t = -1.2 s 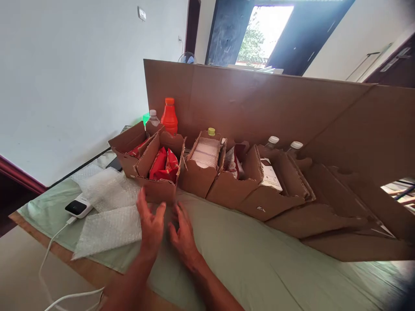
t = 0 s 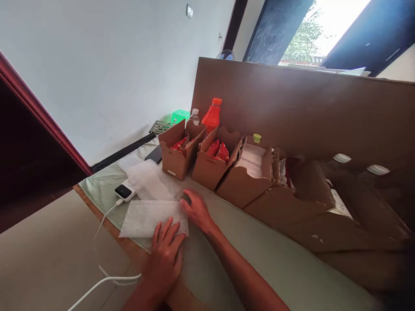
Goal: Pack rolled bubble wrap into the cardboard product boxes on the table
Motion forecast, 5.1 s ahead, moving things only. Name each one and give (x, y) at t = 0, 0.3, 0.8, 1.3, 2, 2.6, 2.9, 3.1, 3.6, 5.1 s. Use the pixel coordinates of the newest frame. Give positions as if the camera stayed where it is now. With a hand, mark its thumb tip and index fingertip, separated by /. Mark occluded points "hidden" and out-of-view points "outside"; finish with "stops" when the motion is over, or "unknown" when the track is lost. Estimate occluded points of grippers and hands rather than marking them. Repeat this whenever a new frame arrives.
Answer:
labeled cardboard box with red and white packets: (180, 150) (180, 150) (177, 151) (182, 172) (274, 256) (328, 261) (332, 265) stops
bubble wrap sheet: (154, 219) (146, 219) (147, 219) (145, 222) (148, 225) (148, 225) (148, 225) (148, 225) (182, 242) (225, 300)
left hand: (174, 245)/(186, 236) (163, 243)/(175, 234) (165, 241)/(174, 235) (165, 241)/(173, 235) (222, 252)/(205, 218) (257, 269)/(241, 227) (233, 307)/(242, 283) outside (193, 289)/(193, 259) outside/(214, 303)
right hand: (183, 200)/(180, 192) (163, 193)/(161, 183) (177, 151)/(178, 156) (200, 144)/(198, 157) outside/(392, 308) outside/(324, 301) (281, 310)/(267, 305) (206, 256)/(195, 244) (224, 289)/(210, 276) outside

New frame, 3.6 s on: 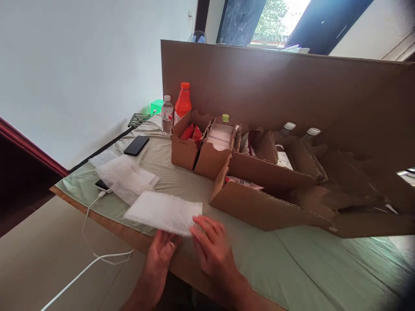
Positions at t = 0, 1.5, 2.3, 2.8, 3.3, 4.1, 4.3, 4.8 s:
labeled cardboard box with red and white packets: (267, 197) (267, 197) (267, 197) (267, 197) (267, 197) (280, 202) (270, 197) (269, 196)
bubble wrap sheet: (165, 213) (203, 246) (202, 243) (207, 243) (209, 258) (316, 190) (282, 195) (280, 197)
left hand: (173, 240)/(175, 223) (191, 270)/(194, 250) (189, 261)/(191, 244) (198, 241)/(198, 233) (213, 269)/(212, 252) (264, 203)/(278, 193) (261, 205)/(274, 203) (261, 206)/(278, 201)
right hand: (198, 236)/(187, 229) (222, 298)/(222, 256) (215, 279)/(204, 268) (212, 267)/(207, 249) (221, 276)/(217, 254) (324, 195)/(323, 185) (292, 198)/(289, 191) (276, 201)/(274, 203)

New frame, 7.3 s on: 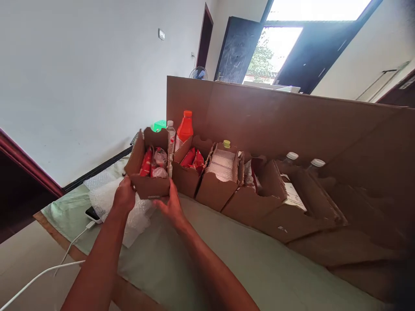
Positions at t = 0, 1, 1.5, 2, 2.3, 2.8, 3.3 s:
labeled cardboard box with red and white packets: (152, 166) (158, 160) stops
right hand: (152, 204)/(166, 178) (155, 202)/(165, 184) (156, 203)/(162, 185) (159, 201)/(162, 187) (174, 204)/(178, 193) (183, 207)/(190, 193) (196, 255)/(192, 248)

